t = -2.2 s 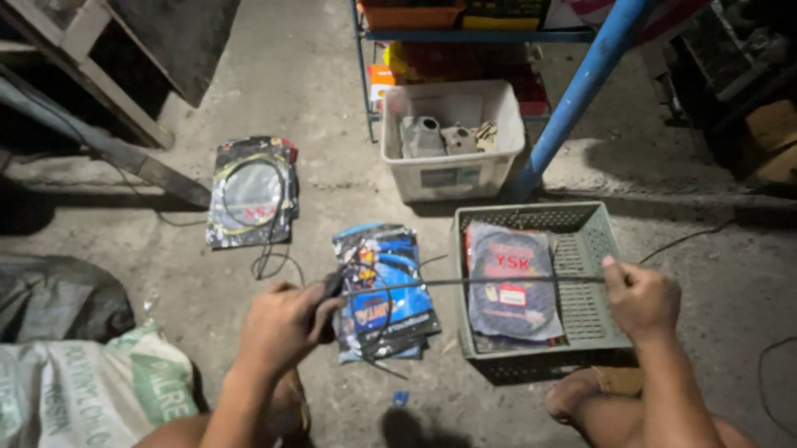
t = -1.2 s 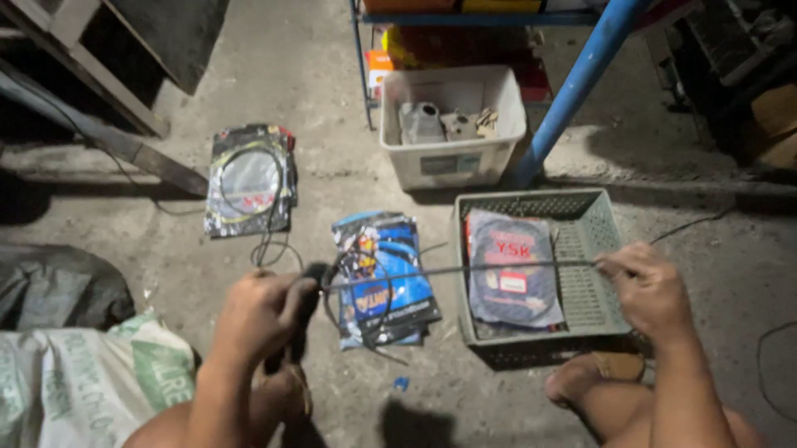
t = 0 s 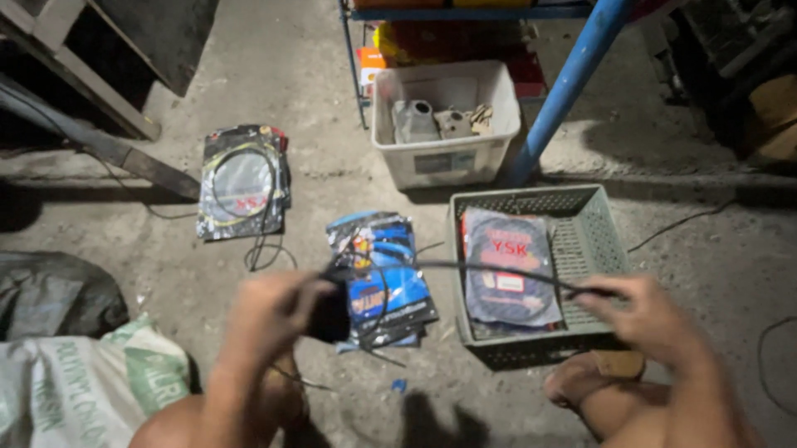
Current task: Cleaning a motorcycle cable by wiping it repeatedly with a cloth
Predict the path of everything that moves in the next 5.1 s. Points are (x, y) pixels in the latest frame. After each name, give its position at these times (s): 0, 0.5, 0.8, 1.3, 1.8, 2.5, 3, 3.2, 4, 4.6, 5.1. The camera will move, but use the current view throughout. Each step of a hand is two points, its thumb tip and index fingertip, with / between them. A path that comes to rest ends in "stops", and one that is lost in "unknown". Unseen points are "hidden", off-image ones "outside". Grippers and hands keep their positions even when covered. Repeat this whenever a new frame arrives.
black motorcycle cable: (455, 265) (434, 317) (321, 333) (432, 322) (311, 312) (442, 327) (424, 301) (423, 268) (431, 274) (423, 265) (429, 252)
black cloth: (326, 311) (362, 305) (353, 324) (401, 330) (365, 310) (408, 339) (372, 337) (359, 311) (287, 312) (310, 317) (320, 309)
left hand: (317, 293)/(322, 287) (351, 300)/(358, 300) (441, 331)/(442, 312) (406, 326)/(400, 313) (434, 335)/(446, 294) (421, 325)/(405, 324) (364, 300)/(356, 311) (343, 279)/(342, 290) (278, 275)/(269, 301) (276, 279)/(267, 300) (293, 273)/(288, 305)
right hand: (583, 306)/(576, 301) (535, 311)/(523, 308) (448, 348)/(442, 348) (506, 328)/(503, 323) (451, 346)/(455, 346) (485, 324)/(480, 325) (531, 273)/(547, 291) (522, 278)/(534, 301) (637, 247)/(647, 258) (557, 247)/(561, 256) (544, 261)/(551, 282)

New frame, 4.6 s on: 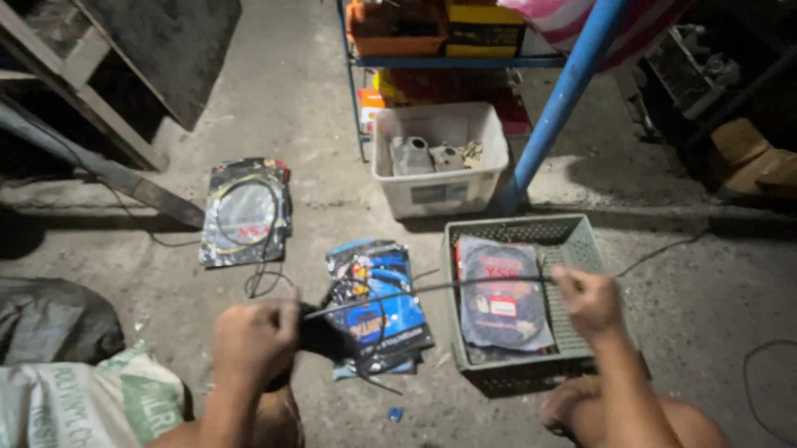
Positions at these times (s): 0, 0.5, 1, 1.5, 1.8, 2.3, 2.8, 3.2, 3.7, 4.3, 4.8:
black motorcycle cable: (430, 289) (436, 275) (434, 344) (428, 231) (441, 271) (458, 268) (529, 271) (549, 262) (422, 271) (417, 274) (391, 290)
black cloth: (321, 336) (331, 328) (419, 383) (367, 328) (362, 338) (368, 338) (242, 316) (269, 371) (412, 393) (351, 345) (338, 359)
left hand: (291, 298)/(281, 319) (308, 292)/(301, 324) (407, 332)/(391, 348) (333, 294)/(328, 327) (339, 303)/(330, 333) (322, 290)/(320, 317) (192, 278)/(187, 257) (279, 303)/(288, 284) (430, 326)/(423, 316) (371, 322)/(381, 305) (353, 334)/(360, 328)
right hand: (558, 274)/(562, 283) (545, 286)/(552, 307) (467, 320)/(476, 332) (517, 295)/(529, 318) (543, 289)/(559, 327) (553, 273)/(547, 308) (618, 273)/(614, 298) (627, 278)/(623, 309) (434, 355)/(434, 361) (487, 276)/(481, 257) (487, 278)/(496, 241)

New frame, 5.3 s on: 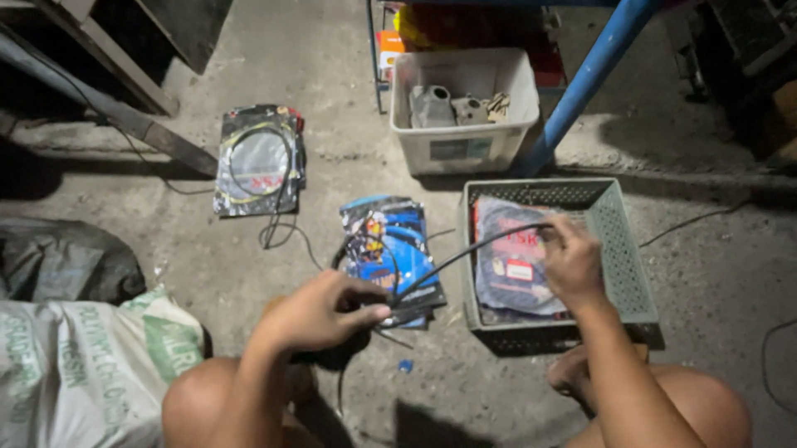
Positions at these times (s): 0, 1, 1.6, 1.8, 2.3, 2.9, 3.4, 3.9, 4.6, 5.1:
black motorcycle cable: (436, 269) (442, 190) (438, 210) (448, 227) (428, 282) (468, 300) (429, 283) (420, 279) (430, 272) (433, 264)
black cloth: (330, 348) (314, 305) (347, 273) (350, 289) (260, 308) (377, 316) (302, 300) (303, 304) (343, 344) (345, 333)
left hand: (381, 320)/(384, 308) (321, 246)/(329, 247) (416, 281)/(437, 250) (419, 289)/(439, 263) (325, 264)/(325, 243) (441, 338)/(432, 328) (371, 281)/(374, 275) (364, 273)/(365, 256) (387, 267)/(373, 274) (381, 258)/(373, 270)
right hand: (545, 229)/(537, 231) (556, 247)/(558, 242) (442, 283)/(439, 275) (446, 290)/(444, 283) (529, 300)/(518, 292) (507, 258)/(499, 244) (474, 276)/(462, 276) (469, 279)/(458, 288) (483, 268)/(474, 237) (537, 233)/(530, 234)

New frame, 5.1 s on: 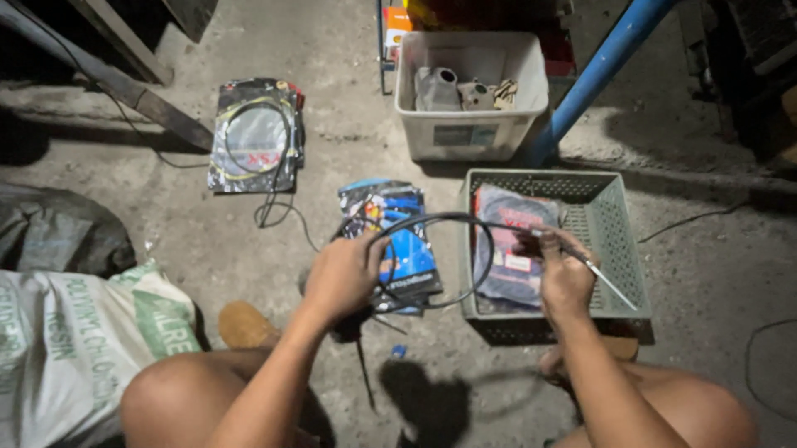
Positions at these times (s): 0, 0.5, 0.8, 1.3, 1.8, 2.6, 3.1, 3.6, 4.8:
black motorcycle cable: (436, 255) (417, 189) (477, 167) (465, 240) (489, 261) (468, 240) (495, 261) (480, 249) (414, 250)
black cloth: (342, 321) (369, 304) (398, 311) (384, 315) (373, 343) (344, 323) (390, 328) (399, 291) (412, 315)
left hand: (384, 246)/(374, 258) (364, 232)/(371, 258) (385, 244)/(396, 260) (397, 249)/(386, 270) (416, 298)/(405, 304) (371, 251)/(373, 260) (418, 278)/(405, 274) (436, 263)/(430, 274) (359, 269)/(372, 279)
right hand: (543, 230)/(535, 229) (425, 312)/(415, 342) (436, 317)/(420, 310) (486, 251)/(477, 268) (474, 247)/(478, 268) (517, 241)/(511, 243) (486, 270)/(487, 270) (505, 241)/(505, 233) (420, 299)/(425, 281)

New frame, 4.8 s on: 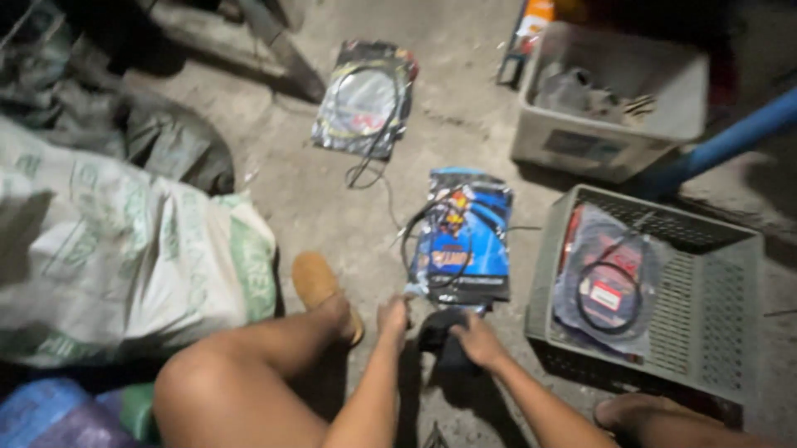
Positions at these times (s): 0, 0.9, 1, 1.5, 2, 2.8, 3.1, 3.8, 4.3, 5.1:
black cloth: (448, 346) (422, 342) (421, 337) (454, 310) (495, 349) (492, 366) (483, 366) (469, 332) (484, 317) (485, 342)
black motorcycle cable: (436, 243) (449, 237) (448, 232) (451, 230) (433, 257) (439, 307) (434, 305) (445, 247) (467, 237) (459, 240)
left hand: (398, 297)/(410, 307) (400, 247)/(397, 247) (397, 250)/(394, 251) (424, 279)/(412, 264) (360, 249)/(338, 222) (401, 292)/(412, 262) (420, 324)/(407, 246) (406, 270)/(427, 280) (418, 280)/(423, 272) (413, 259)/(410, 255)
right hand: (457, 330)/(462, 312) (440, 328)/(417, 322) (436, 313)/(417, 308) (476, 290)/(468, 296) (496, 313)/(488, 324) (487, 328)/(486, 336) (483, 322)/(493, 334) (485, 292)/(487, 308) (513, 298)/(503, 279) (495, 287)/(497, 306)

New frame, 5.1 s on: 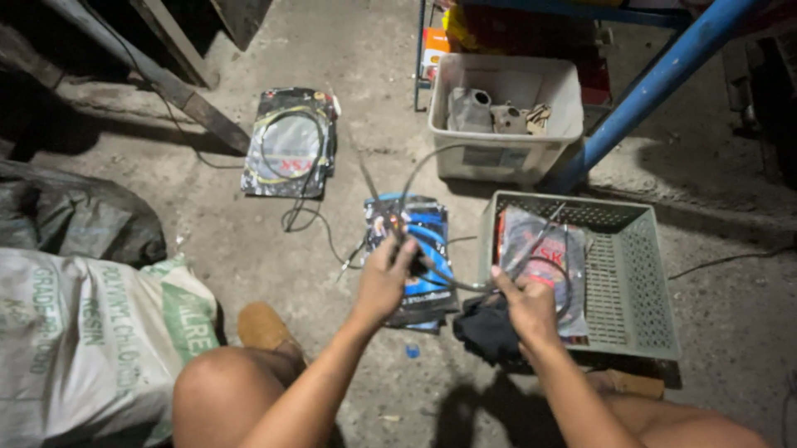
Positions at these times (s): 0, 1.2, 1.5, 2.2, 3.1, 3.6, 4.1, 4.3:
black cloth: (489, 331) (500, 350) (536, 353) (552, 286) (506, 300) (478, 313) (502, 303) (493, 291)
black motorcycle cable: (467, 224) (384, 234) (370, 242) (405, 258) (462, 317) (417, 391) (467, 304) (415, 378)
left hand: (422, 245)/(418, 240) (397, 230)/(403, 231) (372, 232)/(371, 228) (403, 270)/(398, 262) (468, 327)/(470, 308) (465, 333)/(463, 313) (458, 317)/(453, 312) (456, 314)/(457, 304)
right hand: (503, 275)/(504, 295) (463, 315)/(476, 315) (523, 292)/(530, 301) (595, 288)/(582, 231) (546, 265)/(535, 263) (495, 299)/(491, 288) (546, 267)/(539, 251) (534, 302)/(526, 307)

